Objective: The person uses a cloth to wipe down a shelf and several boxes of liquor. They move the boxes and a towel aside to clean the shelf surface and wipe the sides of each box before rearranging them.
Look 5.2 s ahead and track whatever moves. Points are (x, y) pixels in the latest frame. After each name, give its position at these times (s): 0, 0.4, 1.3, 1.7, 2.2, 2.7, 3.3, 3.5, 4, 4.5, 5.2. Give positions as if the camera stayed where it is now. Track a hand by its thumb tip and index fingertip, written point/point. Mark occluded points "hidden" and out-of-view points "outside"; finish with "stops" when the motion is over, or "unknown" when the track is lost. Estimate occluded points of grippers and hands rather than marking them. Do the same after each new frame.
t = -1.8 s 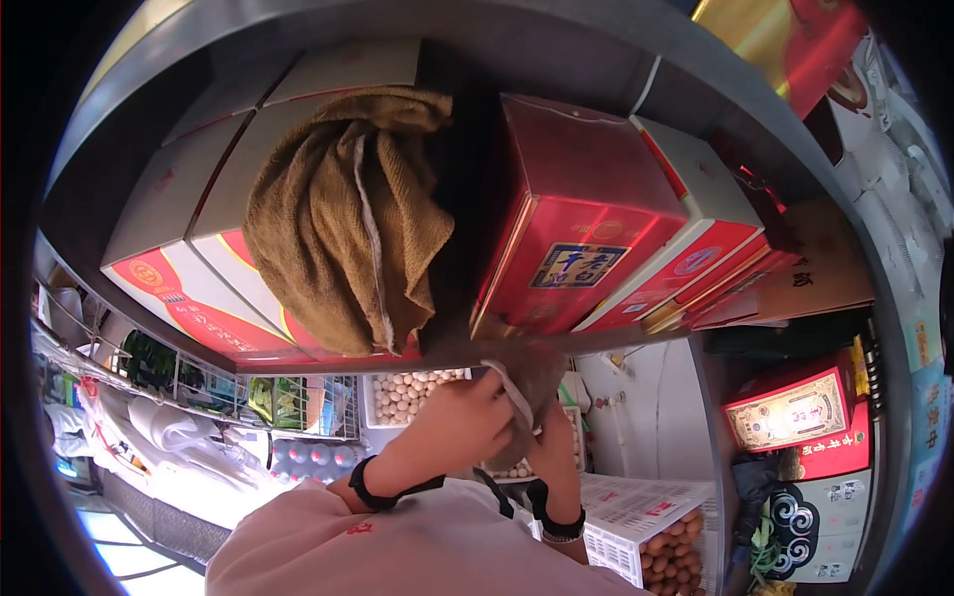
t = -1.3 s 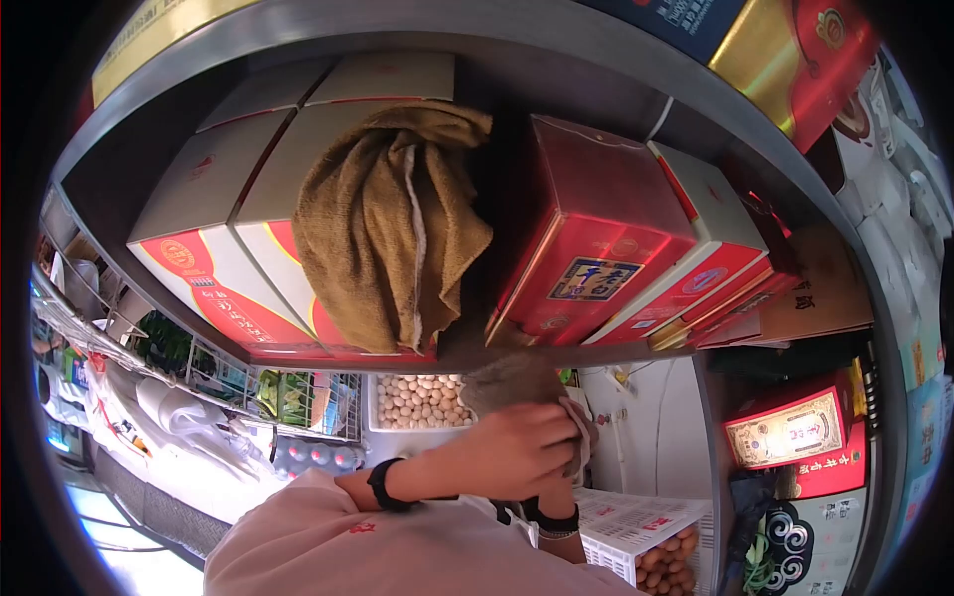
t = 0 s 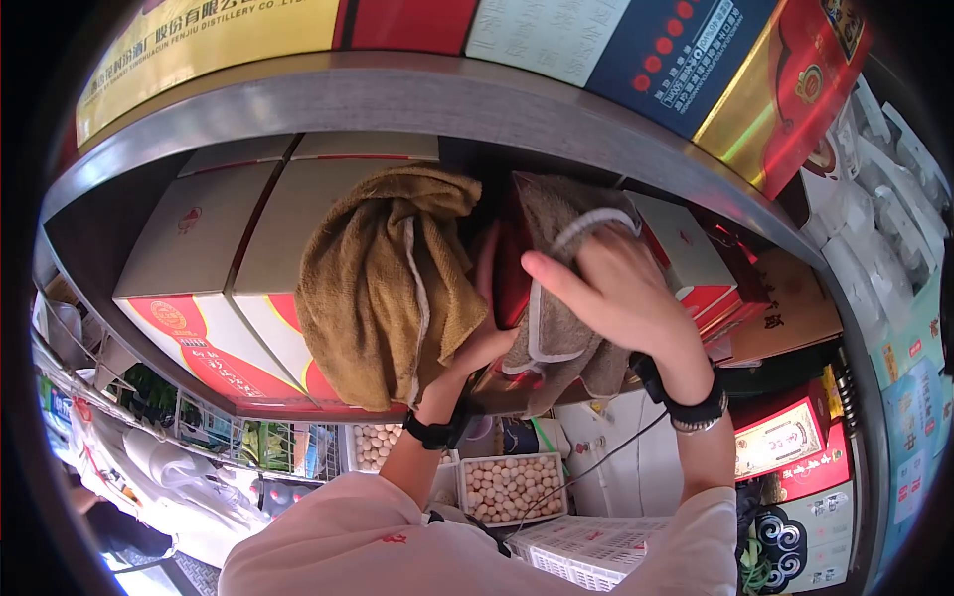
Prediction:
gray-brown cloth with white trim: (566, 305) (563, 302) (651, 342) (628, 314) (622, 325) (644, 359) (628, 307) (634, 308) (615, 320) (620, 334) (615, 399)
shiny red liquor box with blue label: (519, 268) (519, 268) (519, 268) (594, 298) (585, 311) (596, 315) (573, 313) (581, 310) (567, 309) (571, 316) (571, 318)
left hand: (532, 320)/(489, 238) (546, 320)/(491, 234) (546, 324)/(498, 241) (597, 290)/(617, 270) (596, 289)/(610, 284) (585, 280)/(596, 276) (551, 269)/(560, 267) (585, 275)/(595, 263) (562, 269)/(573, 262) (568, 275)/(579, 263) (563, 286)/(583, 265)
right hand: (525, 270)/(584, 277) (517, 227)/(583, 250) (661, 331)/(662, 316) (638, 148)/(612, 172) (584, 256)/(595, 250) (665, 338)/(676, 325) (595, 193)/(583, 204) (621, 192)/(615, 227) (623, 291)/(627, 285) (624, 285)/(623, 276) (662, 382)/(639, 359)

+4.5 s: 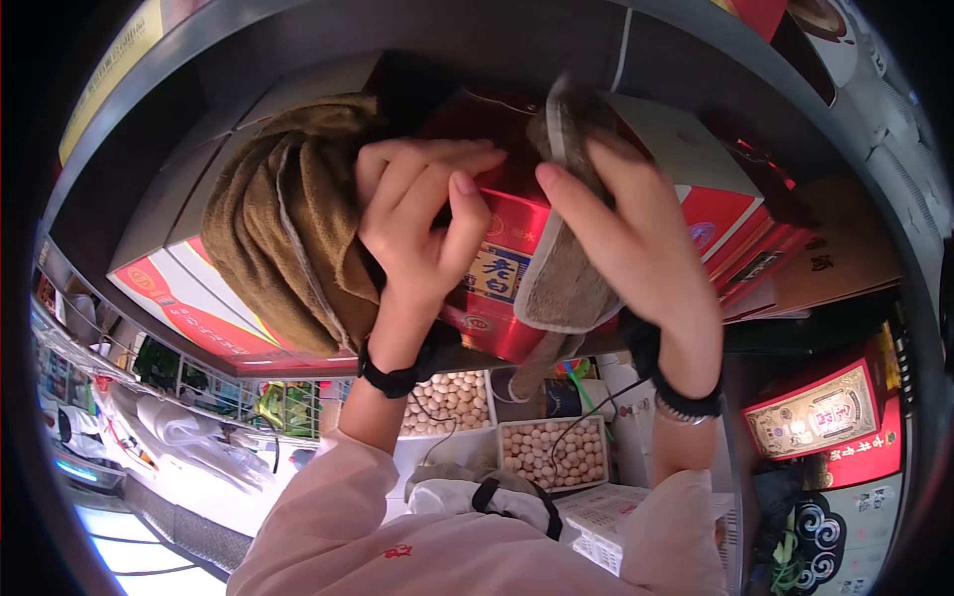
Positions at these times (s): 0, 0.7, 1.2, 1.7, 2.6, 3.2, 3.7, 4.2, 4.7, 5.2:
gray-brown cloth with white trim: (566, 246) (595, 344) (604, 371) (527, 426) (385, 393) (470, 316) (462, 338) (456, 201) (452, 193) (499, 162)
shiny red liquor box with blue label: (510, 231) (515, 235) (494, 241) (494, 241) (498, 228) (531, 224) (510, 227) (533, 228) (537, 233) (569, 193)
left hand: (470, 170)/(491, 156) (470, 186)/(495, 158) (561, 461)/(568, 404) (471, 445)/(493, 430) (391, 418)/(372, 364) (456, 295)/(455, 265) (454, 262)/(471, 238) (436, 104)/(464, 102) (436, 102)/(452, 101) (485, 170)/(504, 139)
right hand: (551, 172)/(567, 169) (656, 322)/(629, 292) (679, 394)/(648, 352) (582, 419)/(557, 389) (535, 246)/(565, 183) (531, 240)/(531, 166) (490, 224)/(491, 173) (497, 225)/(491, 176) (496, 233)/(494, 180) (506, 245)/(502, 191)

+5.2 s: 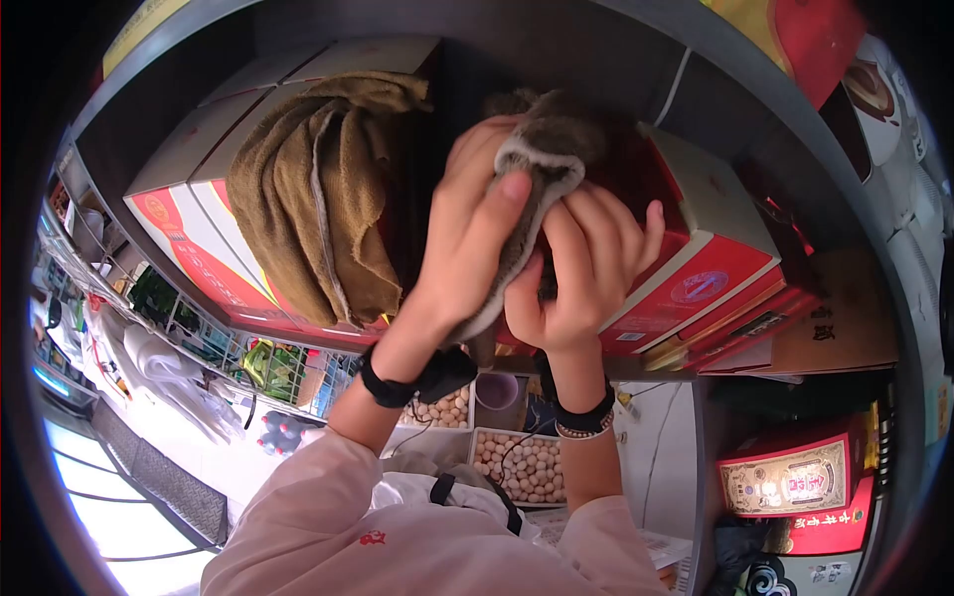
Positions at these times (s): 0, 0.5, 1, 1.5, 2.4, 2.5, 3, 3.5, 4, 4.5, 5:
gray-brown cloth with white trim: (537, 171) (449, 315) (520, 412) (711, 226) (586, 204) (589, 213) (690, 332) (659, 214) (612, 187) (658, 227) (596, 292)
shiny red liquor box with blue label: (596, 216) (554, 212) (555, 228) (568, 212) (552, 171) (565, 171) (590, 215) (548, 195) (556, 208) (565, 214) (573, 212)
left hand: (523, 176)/(546, 150) (467, 334)/(472, 323) (477, 476)/(497, 436) (532, 245)/(527, 156) (539, 235)/(532, 199) (540, 232)/(536, 197) (556, 234)/(550, 194) (511, 223)/(506, 190) (521, 227)/(516, 191) (527, 224)/(521, 190) (540, 224)/(535, 193)
right hand: (526, 254)/(534, 200) (535, 250)/(536, 184) (484, 422)/(517, 394) (705, 201)/(731, 153) (594, 166)/(596, 133) (627, 206)/(603, 153) (788, 263)/(757, 227) (720, 79)/(690, 77) (526, 80)/(528, 78) (608, 124)/(613, 108) (614, 301)/(619, 235)

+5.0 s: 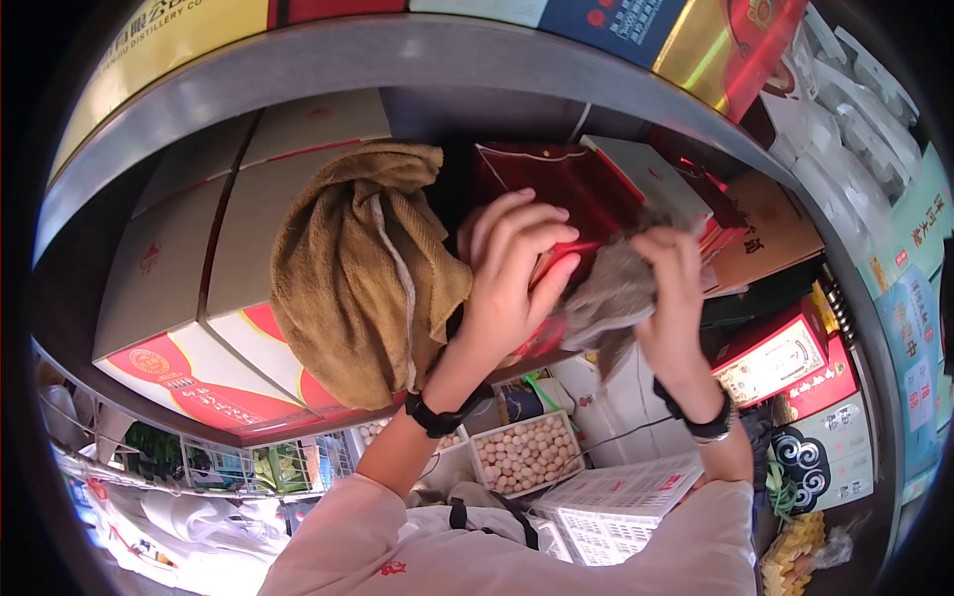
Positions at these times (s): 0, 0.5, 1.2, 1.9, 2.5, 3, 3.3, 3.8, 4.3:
gray-brown cloth with white trim: (614, 291) (598, 306) (498, 427) (509, 465) (480, 469) (503, 480) (493, 462) (506, 282) (487, 344)
shiny red liquor box with blue label: (563, 231) (547, 273) (547, 273) (547, 273) (547, 273) (547, 273) (547, 273) (566, 258) (546, 277)
left hand: (567, 255)/(566, 235) (503, 407)/(496, 372) (458, 483)/(468, 466) (482, 493)/(478, 469) (412, 459)/(417, 458) (472, 498)/(459, 454) (507, 480)/(500, 435) (521, 295)/(508, 255) (459, 326)/(472, 311)
right hand: (624, 292)/(624, 247) (580, 294)/(628, 242) (517, 418)/(513, 390) (549, 457)/(533, 437) (542, 475)/(529, 456) (526, 474)/(517, 458) (511, 491)/(515, 473) (574, 237)/(559, 208) (572, 238)/(552, 212)

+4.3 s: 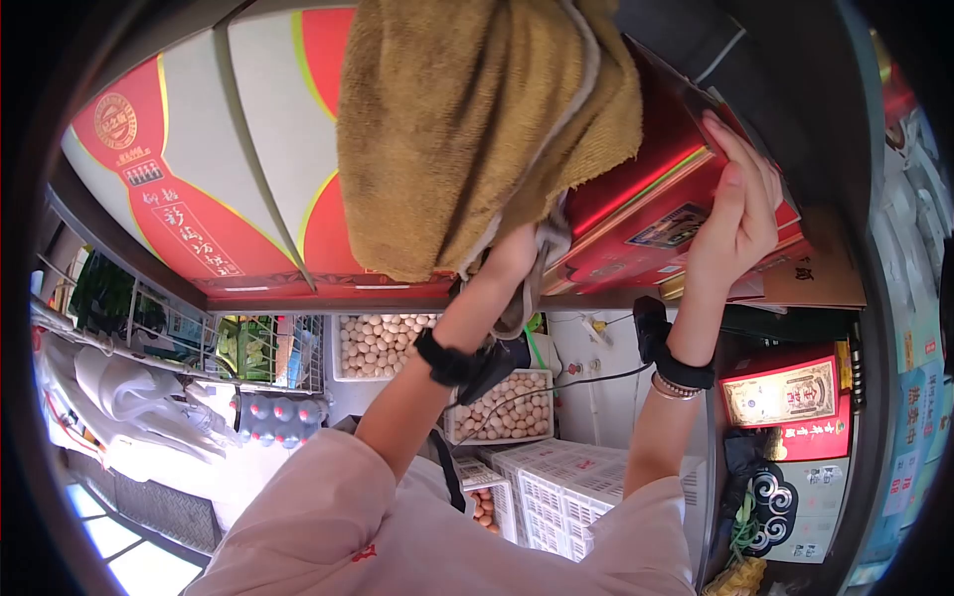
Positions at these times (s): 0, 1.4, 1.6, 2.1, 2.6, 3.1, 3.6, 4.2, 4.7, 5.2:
gray-brown cloth with white trim: (540, 261) (520, 282) (533, 331) (544, 359) (533, 371) (676, 353) (718, 252) (726, 259) (712, 249) (726, 243)
shiny red liquor box with blue label: (648, 201) (645, 205) (638, 205) (667, 193) (667, 193) (667, 193) (673, 171) (671, 177) (654, 171) (643, 171)
left hand: (516, 230)/(533, 219) (534, 279)/(549, 274) (558, 366)/(563, 344) (553, 399)/(552, 364) (568, 379)/(569, 333) (726, 334)/(768, 278) (720, 193)/(760, 172) (724, 189)/(757, 168) (707, 176)/(741, 148) (694, 167)/(729, 132)
right hand: (727, 157)/(709, 123) (732, 158)/(710, 121) (732, 160)/(711, 123) (713, 345)/(716, 323) (572, 400)/(566, 364) (681, 363)/(684, 314) (700, 260)/(755, 221) (713, 252)/(770, 221) (712, 248)/(747, 217) (726, 229)/(772, 212)

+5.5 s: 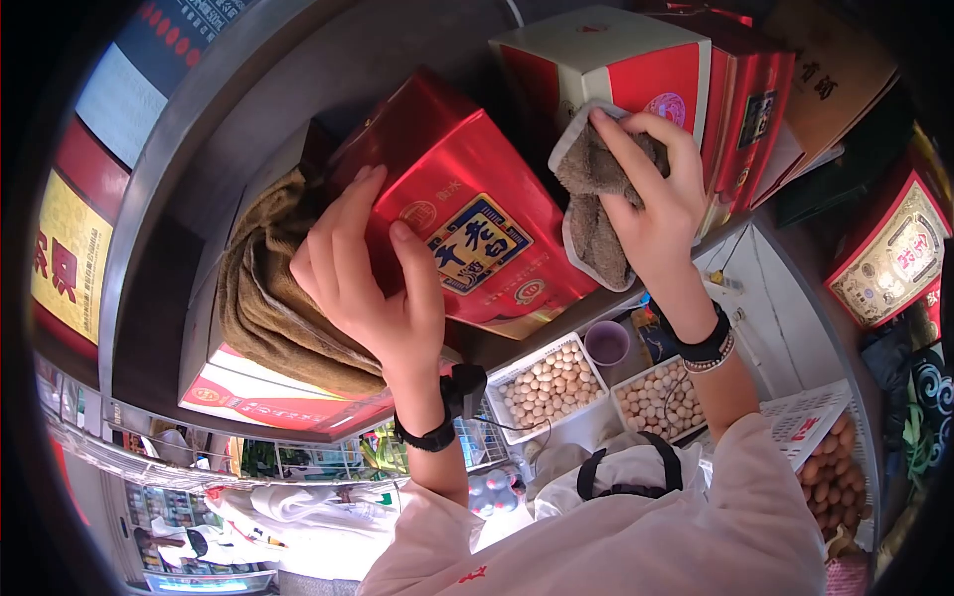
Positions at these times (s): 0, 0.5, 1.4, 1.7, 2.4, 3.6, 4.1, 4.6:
gray-brown cloth with white trim: (599, 194) (589, 173) (593, 143) (600, 150) (709, 148) (688, 149) (556, 280) (588, 311)
shiny red liquor box with blue label: (455, 209) (455, 210) (456, 213) (457, 213) (456, 214) (454, 211) (457, 202) (508, 199)
left hand: (398, 224)/(376, 173) (398, 229)/(378, 175) (397, 234)/(375, 179) (397, 235)/(371, 182) (391, 242)/(370, 190) (389, 238)/(372, 188) (439, 212)/(399, 164) (527, 172)/(452, 131)
right hand: (606, 169)/(595, 115) (606, 154)/(596, 82) (606, 75)/(574, 35) (600, 117)/(556, 70) (708, 71)/(698, 42) (724, 108)/(689, 70) (564, 281)/(578, 216) (586, 316)/(594, 276)

